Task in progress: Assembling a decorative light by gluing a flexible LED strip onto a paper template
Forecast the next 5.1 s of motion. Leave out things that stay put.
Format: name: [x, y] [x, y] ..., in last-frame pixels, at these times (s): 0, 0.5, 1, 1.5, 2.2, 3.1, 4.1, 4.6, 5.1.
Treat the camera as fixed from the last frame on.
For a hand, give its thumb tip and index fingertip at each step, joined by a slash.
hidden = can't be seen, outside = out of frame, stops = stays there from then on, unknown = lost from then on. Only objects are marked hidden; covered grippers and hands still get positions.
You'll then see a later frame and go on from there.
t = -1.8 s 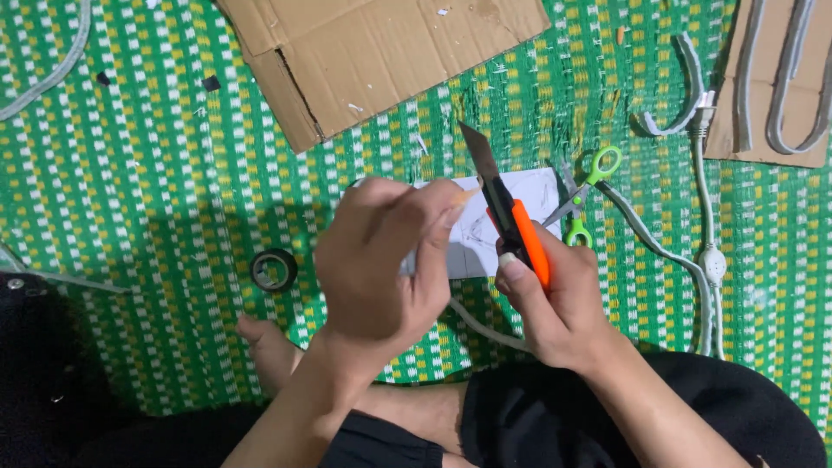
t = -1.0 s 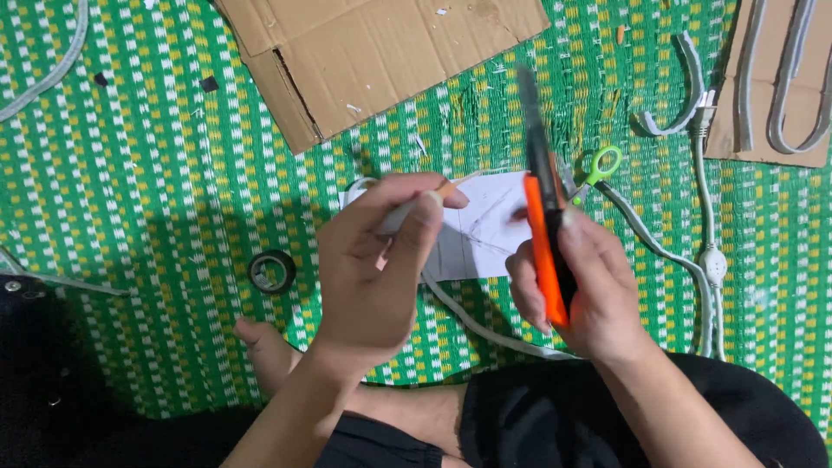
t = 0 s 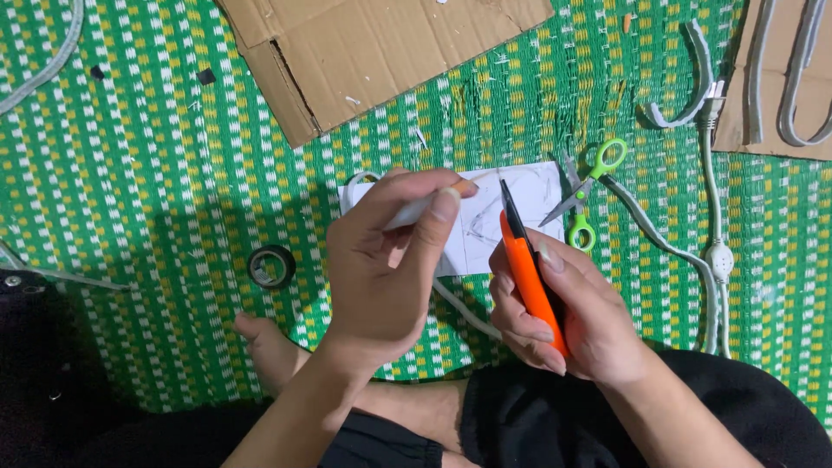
orange utility knife: [525, 266] [512, 257] [512, 256] [510, 257] [558, 213] [631, 147] stops
green-handled scissors: [580, 195] [580, 195] [580, 195] [580, 195] [580, 195] [591, 187] [517, 286] [524, 279] [527, 283]
small white glue bottle with orange nozzle: [413, 211] [397, 204] [402, 206] [387, 199] [400, 208] [417, 214] [429, 215] stops
left hand: [449, 207]/[459, 189] [434, 192]/[446, 181] [442, 195]/[452, 181] [434, 188]/[443, 179] [445, 199]/[454, 185] [450, 212]/[449, 204] [462, 210]/[468, 199] [465, 215]/[478, 205] [466, 214]/[478, 204]
right hand: [544, 250]/[507, 285] [532, 244]/[491, 273] [532, 239]/[489, 263] [531, 238]/[496, 271] [572, 209]/[539, 215] [592, 233]/[592, 155] [490, 321]/[514, 304] [494, 315]/[515, 307] [508, 320]/[528, 309]

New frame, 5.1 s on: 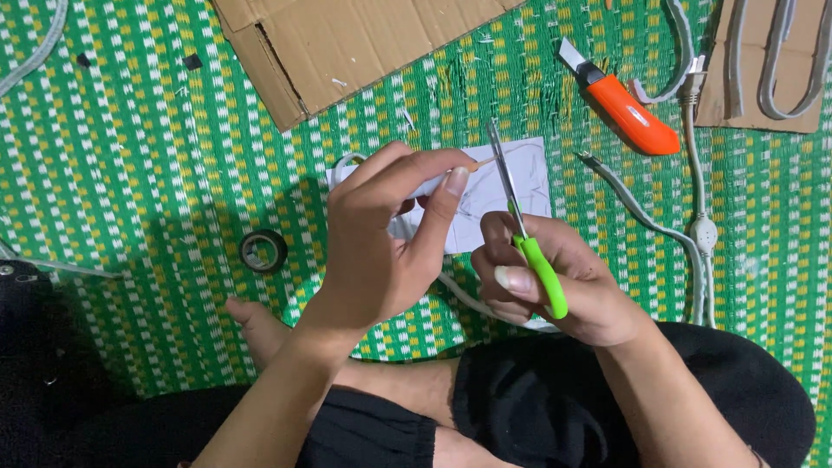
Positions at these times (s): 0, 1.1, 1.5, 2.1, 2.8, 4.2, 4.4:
green-handled scissors: [521, 231] [534, 225] [538, 221] [527, 231] [527, 228] [587, 158] [605, 156]
small white glue bottle with orange nozzle: [428, 186] [457, 198] [462, 197] [429, 192] [435, 203] [397, 178] [406, 165]
left hand: [460, 179]/[472, 168] [475, 194]/[486, 173] [476, 194]/[483, 172] [463, 182]/[474, 175] [473, 193]/[479, 191] [429, 168]/[450, 159] [413, 167]/[433, 145]
right hand: [504, 282]/[523, 274] [531, 276]/[525, 271] [530, 263]/[525, 264] [504, 278]/[512, 270] [508, 271]/[517, 266] [555, 198]/[603, 165] [594, 195]/[650, 146]

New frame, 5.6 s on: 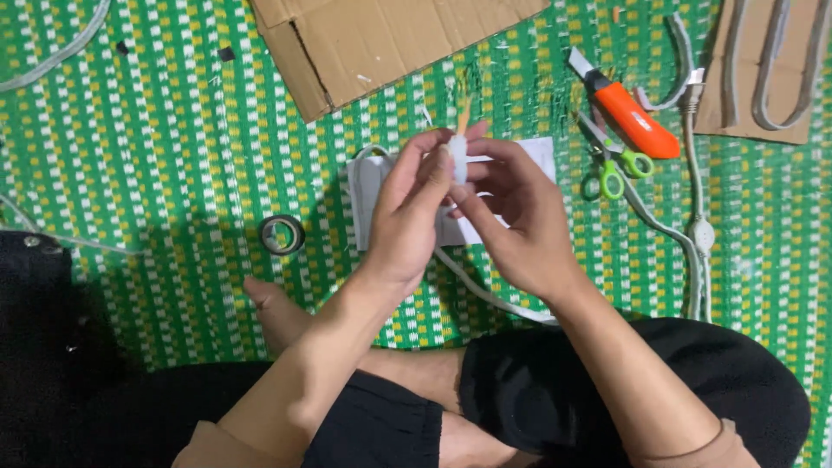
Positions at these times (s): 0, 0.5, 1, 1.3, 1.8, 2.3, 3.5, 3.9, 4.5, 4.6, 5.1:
small white glue bottle with orange nozzle: [458, 159] [437, 193] [410, 240] [405, 249] [404, 254] [410, 255] [418, 226] [412, 229] [415, 223] [416, 222] [425, 200]
long white flexible LED strip: [445, 259] [445, 259] [445, 259] [445, 259] [445, 259] [445, 259] [395, 252] [374, 255] stops
left hand: [445, 157]/[460, 135] [336, 157]/[329, 137] [341, 225]/[345, 216] [334, 219]/[352, 225] [327, 230]/[353, 223] [332, 225]/[354, 222] [379, 257]/[363, 229] [384, 227]/[361, 226] [386, 222]/[361, 221] [384, 223]/[360, 224] [373, 222]/[361, 223]
right hand: [454, 194]/[459, 155] [434, 215]/[439, 209] [421, 249]/[424, 244] [416, 259]/[418, 255] [415, 266]/[417, 259] [418, 266]/[423, 260] [420, 222]/[415, 238] [421, 224]/[409, 245] [426, 221]/[411, 236] [425, 219]/[410, 234] [429, 198]/[427, 212]

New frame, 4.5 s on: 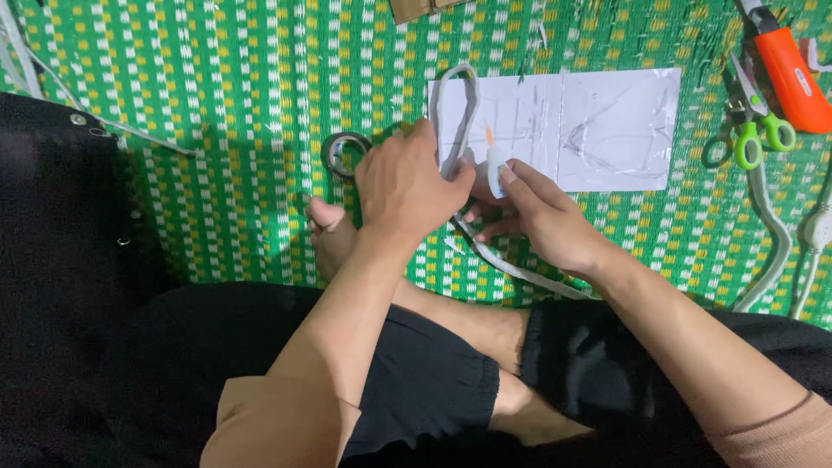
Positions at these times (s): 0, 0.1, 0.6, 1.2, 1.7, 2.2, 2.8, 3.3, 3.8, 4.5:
small white glue bottle with orange nozzle: [495, 170] [498, 169] [518, 143] [492, 137] [489, 131] [486, 133] [514, 170] [503, 146] [488, 178] [495, 178]
left hand: [463, 164]/[434, 160] [460, 166]/[434, 162] [449, 162]/[435, 161] [449, 169]/[436, 163] [448, 177]/[436, 158] [452, 163]/[435, 164] [445, 161]/[436, 170] [446, 159]/[439, 172] stops
right hand: [510, 170]/[486, 184] [511, 166]/[487, 182] [526, 141]/[514, 159] [497, 143]/[502, 139] [483, 134]/[487, 128] [485, 136]/[489, 137] [520, 182]/[532, 196] [509, 160]/[523, 171] [498, 193]/[512, 195] [508, 188]/[516, 194]

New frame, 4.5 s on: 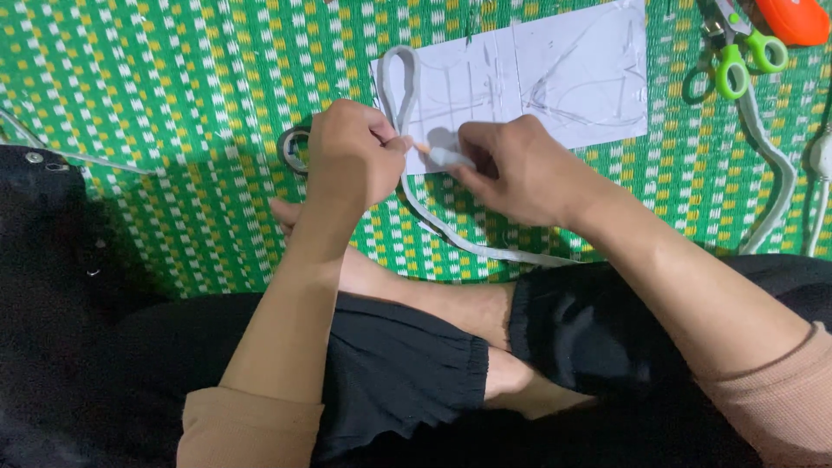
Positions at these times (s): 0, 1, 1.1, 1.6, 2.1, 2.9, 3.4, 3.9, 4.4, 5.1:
small white glue bottle with orange nozzle: [450, 157] [458, 103] [461, 96] [462, 52] [418, 122] [425, 98] [428, 93] [441, 68] [476, 38] [499, 17]
right hand: [464, 166]/[475, 171] [473, 118]/[490, 126] [473, 118]/[495, 122] [484, 38]/[492, 73] [430, 92]/[437, 102] [451, 72]/[453, 97] [450, 77]/[454, 92] [466, 57]/[461, 87] [499, 25]/[492, 57] [516, 23]/[517, 47]

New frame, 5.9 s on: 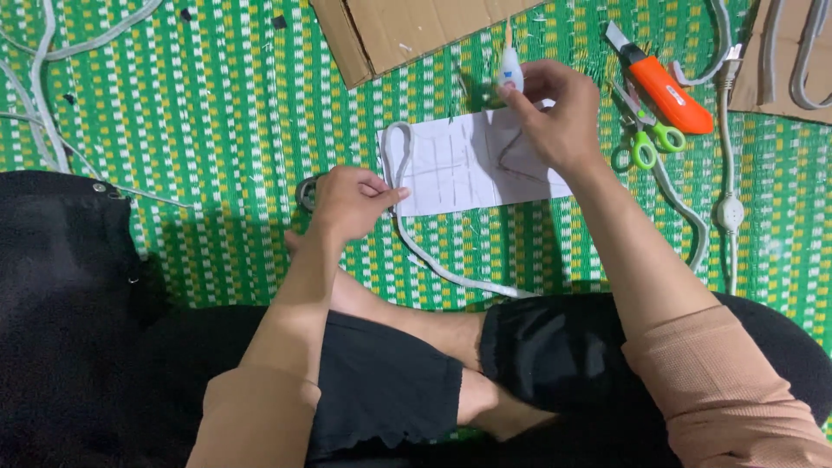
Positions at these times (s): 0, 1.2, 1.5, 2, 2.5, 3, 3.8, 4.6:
small white glue bottle with orange nozzle: [510, 74] [528, 53] stops
left hand: [402, 194]/[384, 196] [387, 174]/[385, 192] [397, 187]/[388, 186] stops
right hand: [504, 90]/[512, 77] [545, 117]/[567, 107] [451, 286]/[467, 256] [478, 244]/[479, 235] [472, 173]/[479, 177] [456, 164]/[462, 149] [430, 211]/[449, 168] [434, 201]/[453, 182]

